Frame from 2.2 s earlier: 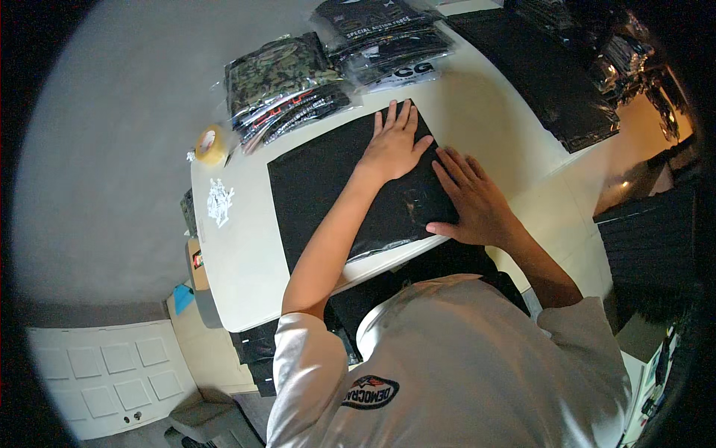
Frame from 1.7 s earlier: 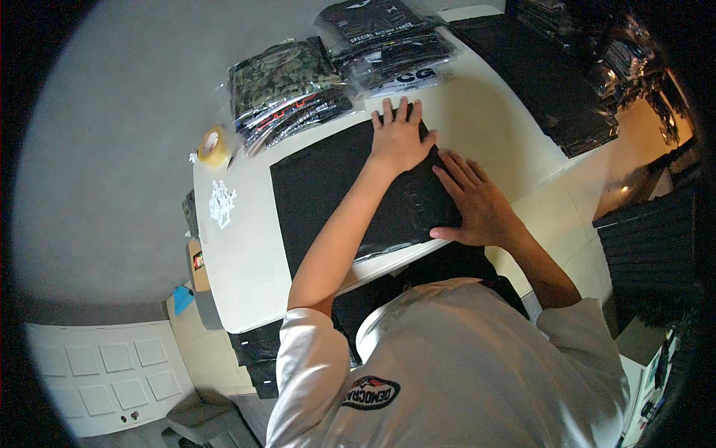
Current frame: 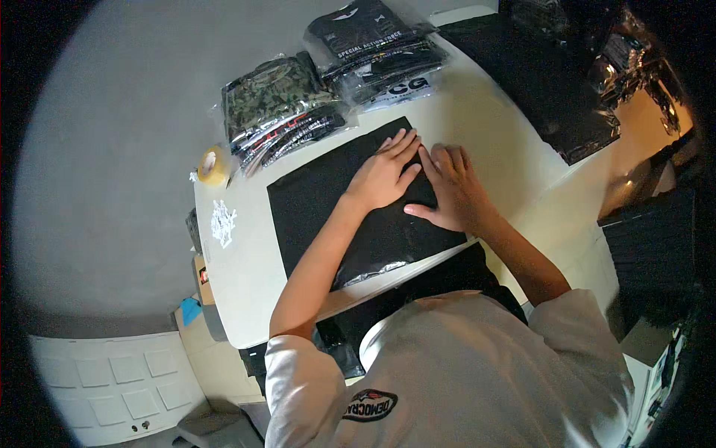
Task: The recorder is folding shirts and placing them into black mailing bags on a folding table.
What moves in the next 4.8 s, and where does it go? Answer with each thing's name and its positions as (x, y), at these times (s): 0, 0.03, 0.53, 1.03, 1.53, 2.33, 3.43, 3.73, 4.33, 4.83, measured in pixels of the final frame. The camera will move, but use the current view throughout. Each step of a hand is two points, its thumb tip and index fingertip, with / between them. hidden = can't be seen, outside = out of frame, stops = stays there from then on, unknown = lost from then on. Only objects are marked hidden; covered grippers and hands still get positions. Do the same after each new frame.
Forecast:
black mailing bag: (362, 206) (362, 206) (362, 206) (362, 206) (362, 206) (362, 206) (357, 207) (358, 209) (328, 221) (326, 224)
right hand: (409, 209)/(429, 151) (409, 209)/(429, 150) (411, 209)/(431, 153) (431, 255)/(431, 193) (420, 208)/(422, 180) (379, 153)/(399, 120) (400, 110)/(405, 107) (401, 109)/(411, 107) (402, 96)/(416, 105) (335, 138)/(336, 135)

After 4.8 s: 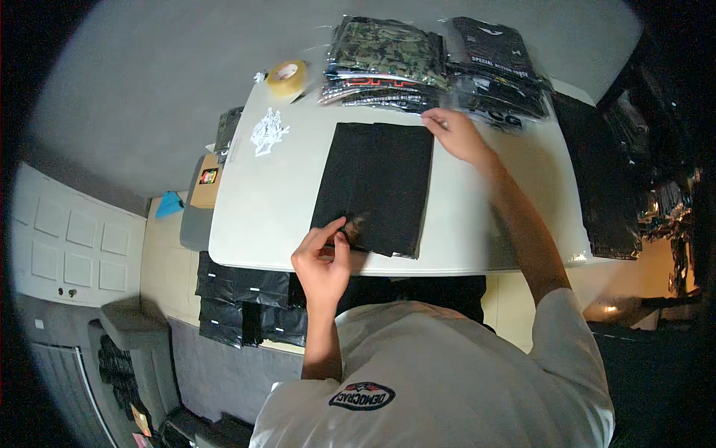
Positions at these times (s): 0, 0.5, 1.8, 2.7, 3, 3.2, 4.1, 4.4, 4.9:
left hand: (339, 234)/(341, 218) (324, 244)/(323, 229) (348, 262)/(342, 228) (329, 242)/(331, 228) (337, 212)/(333, 192) (365, 192)/(340, 162) (379, 205)/(340, 169) (378, 205)/(339, 169) (421, 132)/(425, 126)
right hand: (425, 120)/(424, 119) (414, 127)/(416, 125) (375, 195)/(375, 153) (352, 175)/(358, 138) (349, 179)/(354, 139) (357, 190)/(350, 151) (377, 173)/(392, 135) (386, 161)/(402, 128) (420, 195)/(428, 212)

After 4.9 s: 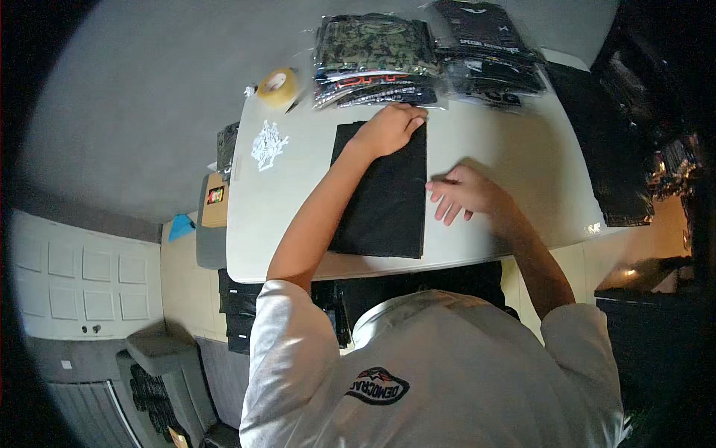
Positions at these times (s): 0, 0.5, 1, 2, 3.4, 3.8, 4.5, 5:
small white paper label: hidden hidden hidden hidden hidden (275, 162) (266, 137) (353, 165)
left hand: (422, 122)/(425, 115) (432, 110)/(425, 110) (433, 114)/(425, 114) (426, 118)/(416, 118) (262, 127)/(265, 128) (272, 159)/(264, 159) (278, 144)/(274, 129) (347, 171)/(350, 163)
right hand: (430, 186)/(439, 201) (418, 223)/(428, 238) (414, 223)/(425, 237) (413, 247)/(423, 257) (406, 183)/(438, 204) (400, 144)/(417, 157) (400, 144)/(416, 157) (390, 167)/(399, 162)

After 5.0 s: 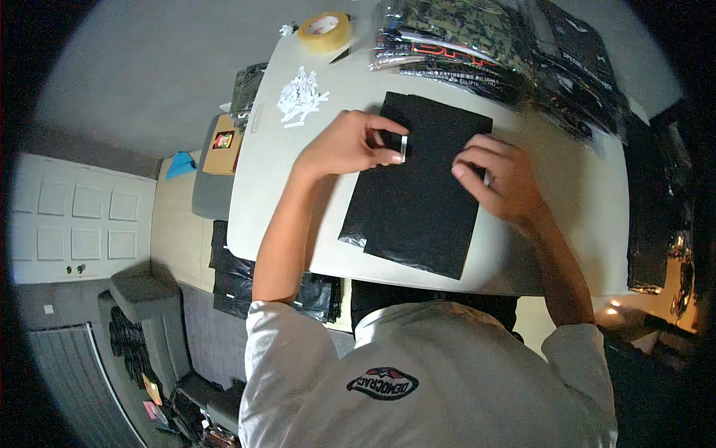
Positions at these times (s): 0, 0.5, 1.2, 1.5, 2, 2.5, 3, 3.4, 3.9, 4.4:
left hand: (396, 154)/(400, 145) (402, 124)/(393, 100) (404, 124)/(394, 95) (398, 107)/(387, 89) (365, 83)/(367, 79) (388, 117)/(380, 105) (380, 134)/(363, 141) (365, 195)/(349, 190) (391, 169)/(358, 172) (391, 193)/(363, 190)
right hand: (456, 168)/(466, 165) (418, 214)/(409, 161) (414, 222)/(402, 169) (416, 219)/(401, 168) (419, 214)/(412, 152) (414, 214)/(426, 144) (424, 101)/(429, 97) (414, 101)/(423, 98) (415, 96)/(423, 94) (417, 93)/(425, 95)

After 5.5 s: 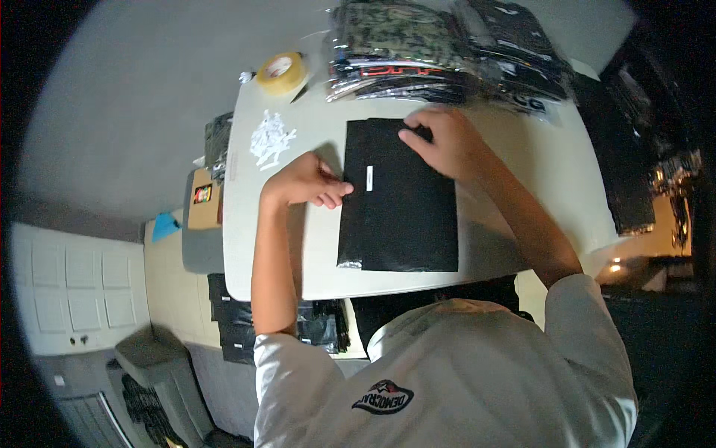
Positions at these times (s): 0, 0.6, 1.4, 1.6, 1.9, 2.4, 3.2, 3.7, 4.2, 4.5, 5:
piece of clear tape: hidden hidden (577, 250) (578, 250) (582, 249) (590, 243) (486, 166) (392, 144) (386, 149) (379, 145) (368, 154)
left hand: (349, 191)/(334, 193) (321, 141)/(317, 162) (320, 142)/(319, 160) (322, 142)/(321, 160) (323, 143)/(321, 160) (326, 144)/(323, 161) (337, 138)/(337, 153) (355, 125)/(382, 155) (372, 142)/(379, 141) (365, 149)/(367, 142) (356, 153)/(357, 145)
right hand: (404, 134)/(411, 126) (575, 267)/(564, 260) (586, 253)/(579, 253) (585, 252)/(579, 253) (586, 249)/(579, 250) (591, 245)/(586, 254) (493, 174)/(490, 173) (397, 148)/(391, 158) (401, 155)/(393, 167) (404, 150)/(395, 160) (379, 131)/(386, 148)

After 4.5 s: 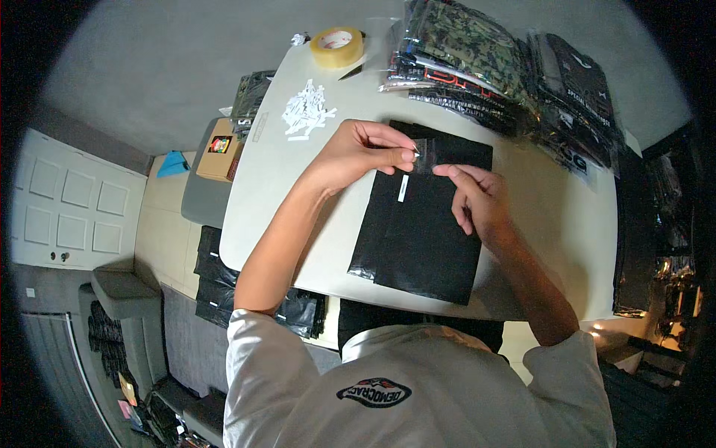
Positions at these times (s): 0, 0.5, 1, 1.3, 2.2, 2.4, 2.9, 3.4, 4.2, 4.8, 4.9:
piece of clear tape: (424, 156) (410, 161) (411, 157) (411, 157) (408, 155) (396, 170) (394, 185) (390, 190) (396, 173) (404, 172) (406, 173)
left hand: (409, 155)/(412, 147) (398, 156)/(402, 148) (395, 163)/(401, 144) (397, 174)/(405, 127) (390, 156)/(394, 141) (374, 164)/(375, 155) (359, 195)/(362, 188) (377, 203)/(376, 203) (379, 190)/(378, 183) (384, 176)/(387, 165) (386, 176)/(390, 170)
right hand: (448, 169)/(433, 175) (429, 142)/(429, 160) (424, 143)/(427, 146) (425, 146)/(430, 150) (427, 153)/(429, 151) (420, 165)/(424, 161) (408, 186)/(410, 180) (408, 186)/(410, 180) (420, 177)/(425, 173) (427, 171)/(433, 167) (425, 173)/(430, 170)

